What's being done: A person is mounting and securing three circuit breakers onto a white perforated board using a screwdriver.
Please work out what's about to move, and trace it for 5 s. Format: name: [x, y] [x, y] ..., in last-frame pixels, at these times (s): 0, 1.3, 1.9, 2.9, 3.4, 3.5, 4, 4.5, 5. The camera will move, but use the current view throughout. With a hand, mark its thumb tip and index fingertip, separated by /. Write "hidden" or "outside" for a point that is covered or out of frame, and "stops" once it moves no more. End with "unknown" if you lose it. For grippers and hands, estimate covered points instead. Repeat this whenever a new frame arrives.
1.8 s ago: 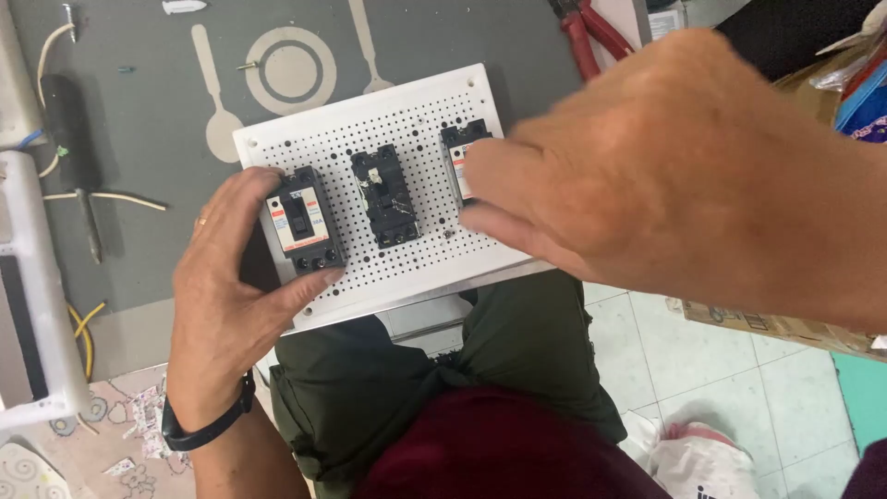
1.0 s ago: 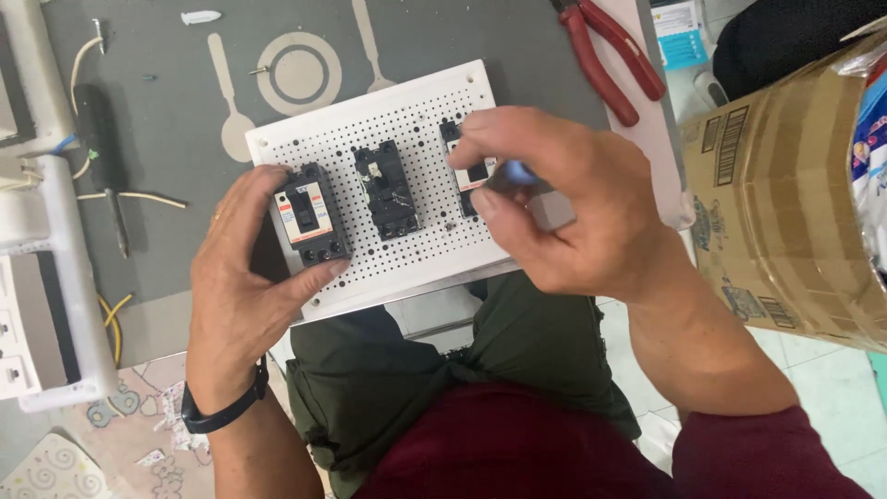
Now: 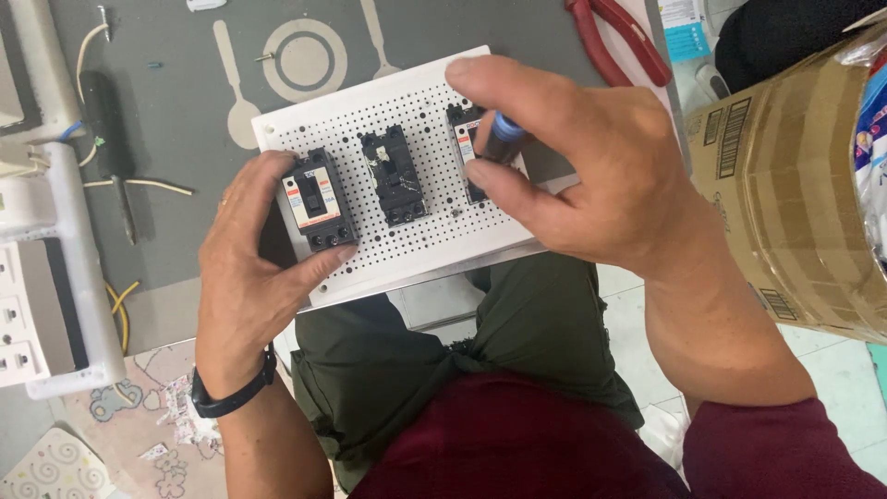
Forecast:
black screwdriver with blue cap: [500, 140] [496, 159] [496, 155] [520, 165] [510, 166] [498, 170] [508, 166] [517, 162] [501, 167]
right hand: [469, 152]/[469, 85] [479, 157]/[453, 116] [439, 149]/[453, 106] [467, 122]/[452, 95] [516, 147]/[430, 111] [452, 159]/[422, 107] [508, 164]/[422, 150] [486, 136]/[445, 109] [521, 146]/[441, 106]

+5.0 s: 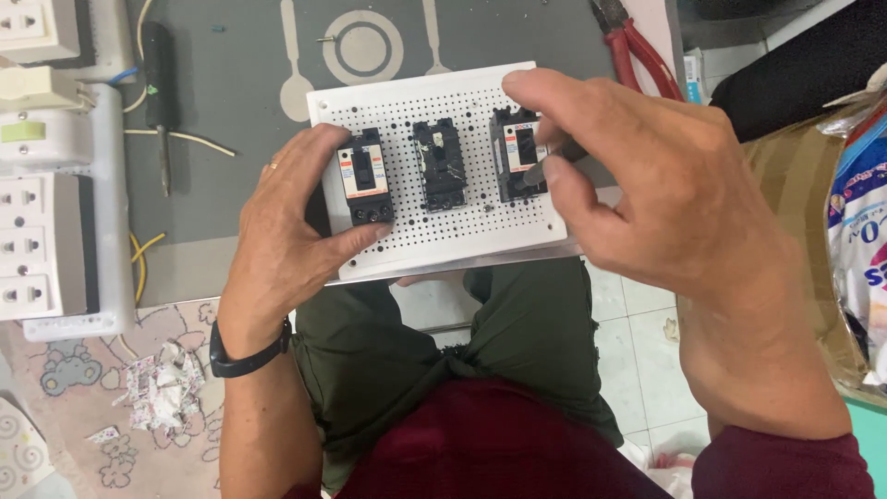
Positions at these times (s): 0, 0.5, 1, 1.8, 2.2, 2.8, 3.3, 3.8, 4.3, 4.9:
black screwdriver with blue cap: [561, 159] [570, 152] [575, 161] [571, 161] [576, 158] [567, 159] [577, 168] [593, 192] [563, 184] [563, 165]
right hand: [578, 145]/[521, 96] [532, 133]/[539, 98] [552, 136]/[529, 116] [583, 157]/[540, 106] [567, 139]/[542, 113] [584, 162]/[532, 99] [557, 143]/[535, 128] [538, 156]/[568, 128] [513, 156]/[529, 138] [562, 100]/[577, 108]

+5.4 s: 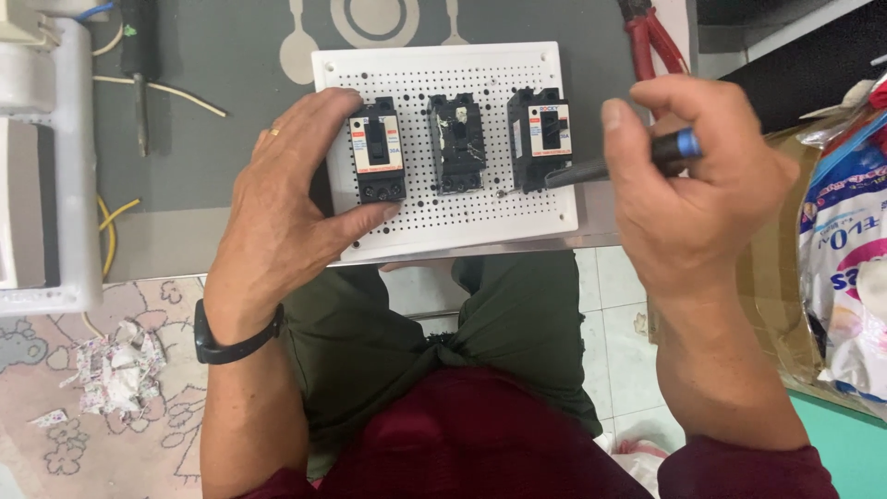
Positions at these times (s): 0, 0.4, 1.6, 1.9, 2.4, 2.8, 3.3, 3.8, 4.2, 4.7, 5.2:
black screwdriver with blue cap: [617, 164] [597, 174] [532, 180] [534, 180] [547, 175] [551, 178] [571, 165] [554, 179] [598, 166] [574, 125] [667, 121]
right hand: [624, 100]/[637, 95] [569, 133]/[576, 119] [516, 173]/[497, 147] [522, 164]/[484, 129] [547, 150]/[504, 124] [551, 175]/[512, 124] [525, 145]/[547, 94] [548, 192]/[510, 92] [564, 152]/[566, 87] [555, 103]/[586, 24] [648, 99]/[702, 10]

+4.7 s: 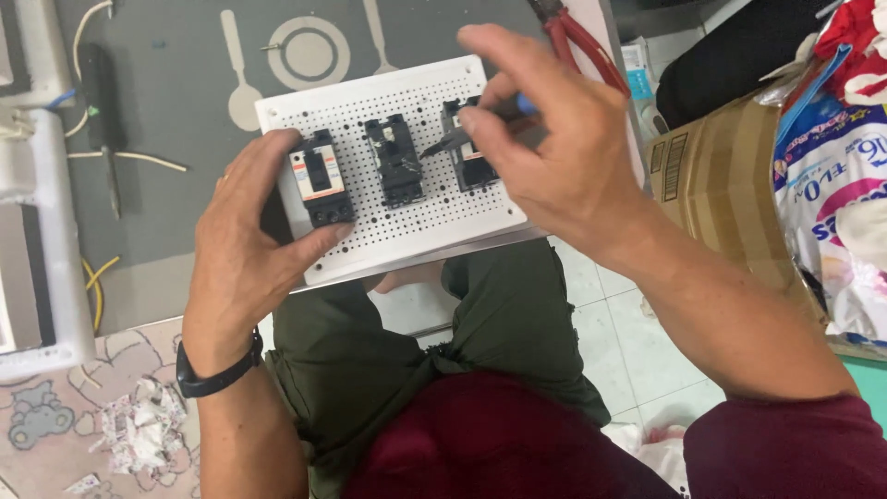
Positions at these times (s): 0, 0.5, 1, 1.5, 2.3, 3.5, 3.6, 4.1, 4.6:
black screwdriver with blue cap: [485, 126] [558, 109] [612, 136] [600, 144] [597, 143] [555, 139] [561, 145] [566, 125] [565, 136]
right hand: [467, 110]/[469, 39] [540, 93]/[555, 11] [603, 114]/[630, 45] [591, 127]/[609, 62] [585, 119]/[604, 63] [560, 139]/[504, 98] [544, 126]/[502, 109] [533, 111]/[515, 78] [535, 134]/[516, 98]

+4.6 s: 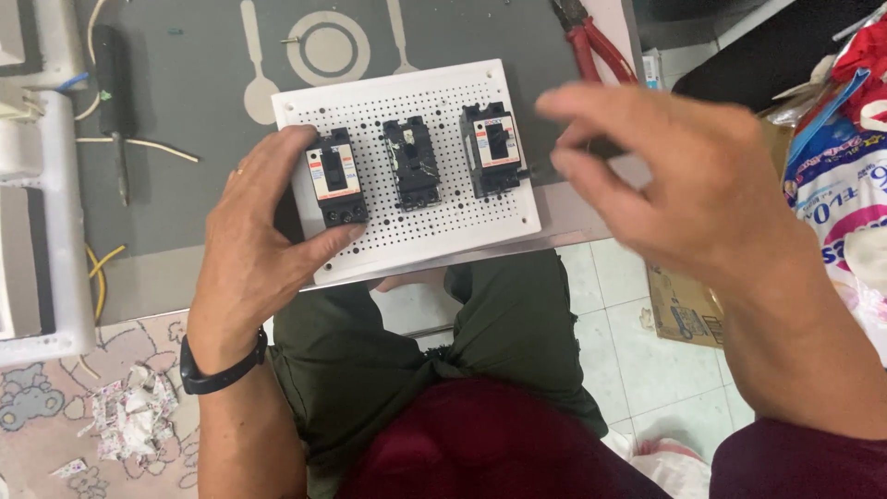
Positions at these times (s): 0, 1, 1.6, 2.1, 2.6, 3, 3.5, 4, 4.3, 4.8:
black screwdriver with blue cap: [593, 150] [585, 135] [577, 143] [574, 159] [586, 139] [575, 160] [590, 147] [583, 157] [584, 162] [589, 150]
left hand: [361, 230]/[314, 135] [361, 227]/[315, 135] [358, 229]/[313, 135] [357, 227]/[305, 132] [360, 226]/[343, 169] [405, 220]/[358, 99] [431, 202]/[418, 149] [494, 142]/[496, 150] [429, 212]/[418, 121] [345, 190]/[304, 100]
right hand: [562, 145]/[547, 108] [551, 123]/[549, 122] [537, 147]/[521, 119] [575, 161]/[524, 125] [546, 122]/[554, 77] [565, 158]/[523, 118] [535, 132]/[535, 88] [574, 146]/[527, 110] [586, 164]/[523, 113] [556, 129]/[561, 95]

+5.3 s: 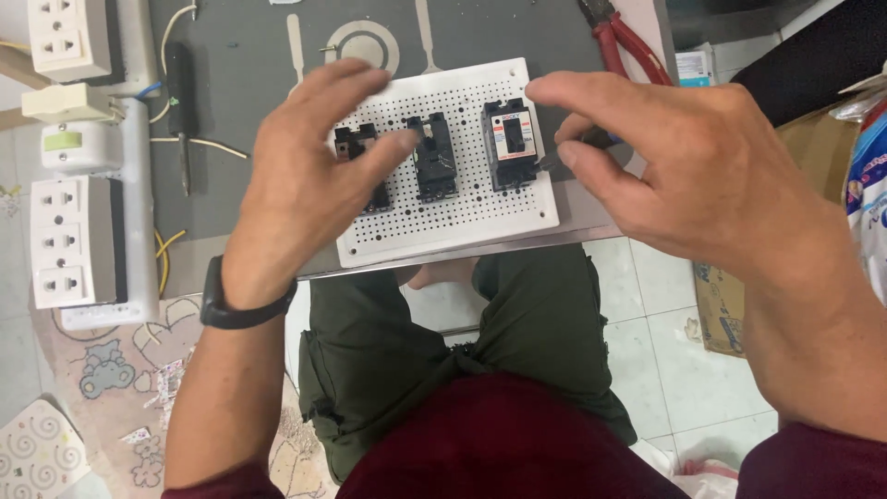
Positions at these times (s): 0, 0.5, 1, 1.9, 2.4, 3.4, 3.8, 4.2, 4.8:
black screwdriver with blue cap: [593, 141] [591, 150] [580, 159] [592, 146] [565, 167] [593, 140] [575, 143] [587, 130] [597, 133]
left hand: [409, 135]/[388, 78] [526, 156]/[511, 92] [520, 108]/[505, 47] [517, 96]/[523, 99] [518, 118]/[525, 78] [378, 111]/[367, 61] [375, 226]/[335, 131] [393, 208]/[379, 164] [438, 179]/[443, 153]
right hand: [583, 133]/[545, 94] [571, 136]/[546, 106] [584, 165]/[515, 115] [598, 132]/[549, 101] [587, 161]/[513, 137] [601, 144]/[532, 94] [569, 147]/[524, 104] [559, 135]/[538, 72] [592, 116]/[550, 85]

